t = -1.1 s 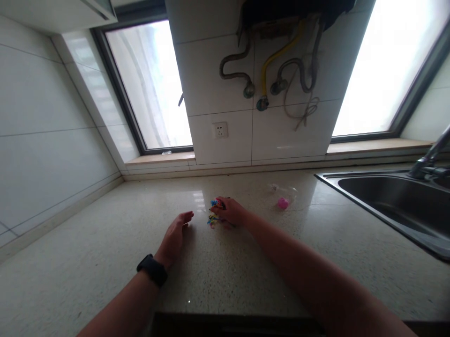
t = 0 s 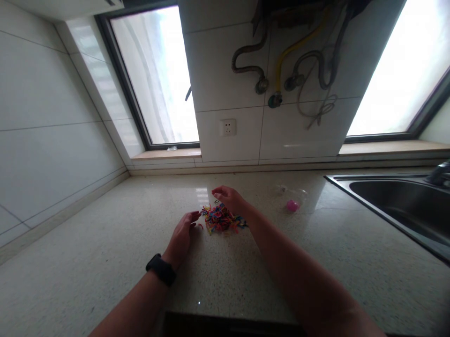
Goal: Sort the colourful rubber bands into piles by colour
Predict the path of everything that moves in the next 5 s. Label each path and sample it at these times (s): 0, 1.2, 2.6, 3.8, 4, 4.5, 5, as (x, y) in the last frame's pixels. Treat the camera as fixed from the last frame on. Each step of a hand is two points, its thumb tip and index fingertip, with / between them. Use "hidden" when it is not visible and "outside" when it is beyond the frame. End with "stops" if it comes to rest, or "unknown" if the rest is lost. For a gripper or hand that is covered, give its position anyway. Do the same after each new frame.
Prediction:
left hand: (190, 214)/(200, 213) (189, 214)/(198, 211) (189, 214)/(197, 211) (202, 225)/(203, 217) (202, 226)/(203, 216) (199, 232)/(204, 220) (204, 230)/(206, 222)
right hand: (215, 195)/(212, 193) (214, 196)/(206, 193) (217, 209)/(217, 197) (221, 201)/(219, 200) (225, 201)/(223, 198) (236, 200)/(232, 196) (227, 212)/(222, 208)

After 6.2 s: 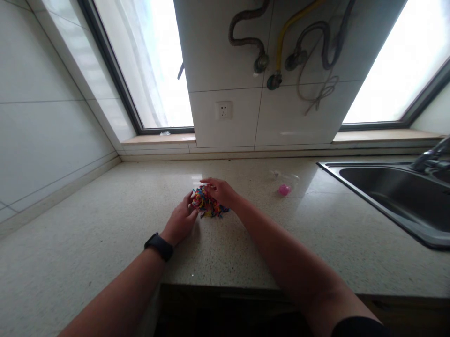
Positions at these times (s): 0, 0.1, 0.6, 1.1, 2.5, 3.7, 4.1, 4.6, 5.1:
left hand: (197, 208)/(194, 191) (197, 209)/(194, 191) (197, 211)/(199, 197) (198, 208)/(199, 196) (198, 210)/(200, 196) (193, 208)/(192, 199) stops
right hand: (205, 187)/(200, 182) (205, 191)/(199, 183) (209, 202)/(204, 195) (211, 183)/(206, 181) (215, 184)/(212, 183) (227, 180)/(224, 173) (220, 192)/(217, 194) (260, 170)/(257, 165) (279, 179)/(285, 177)

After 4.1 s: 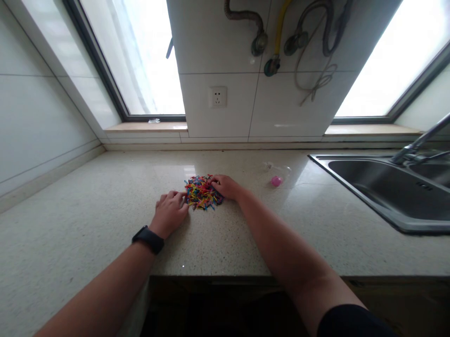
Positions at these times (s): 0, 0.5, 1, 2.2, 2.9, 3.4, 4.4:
small clear plastic bottle: (278, 169) (278, 169) (270, 167) (222, 160) (194, 160) stops
pink bottle cap: (276, 181) (276, 181) (271, 180) (231, 183) (232, 183) (233, 183) (207, 172)
right hand: (212, 183)/(209, 185) (254, 161)/(251, 156) (272, 170)/(278, 168) (224, 156)/(223, 150) (191, 158)/(193, 149) (230, 181)/(226, 179) (229, 178)/(227, 172)

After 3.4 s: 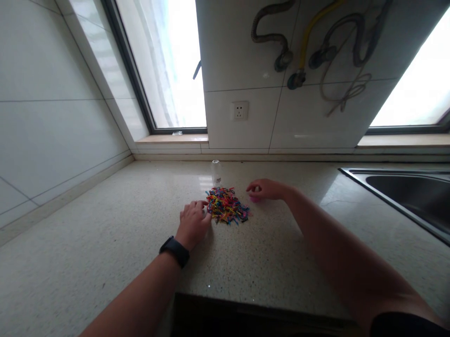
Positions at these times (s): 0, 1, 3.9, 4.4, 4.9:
pink bottle cap: (255, 197) (226, 184) stops
left hand: (209, 213)/(208, 206) (206, 212)/(204, 204) (201, 251)/(200, 239) unknown
right hand: (252, 195)/(248, 192) (251, 191)/(248, 184) (367, 250)/(355, 226) unknown

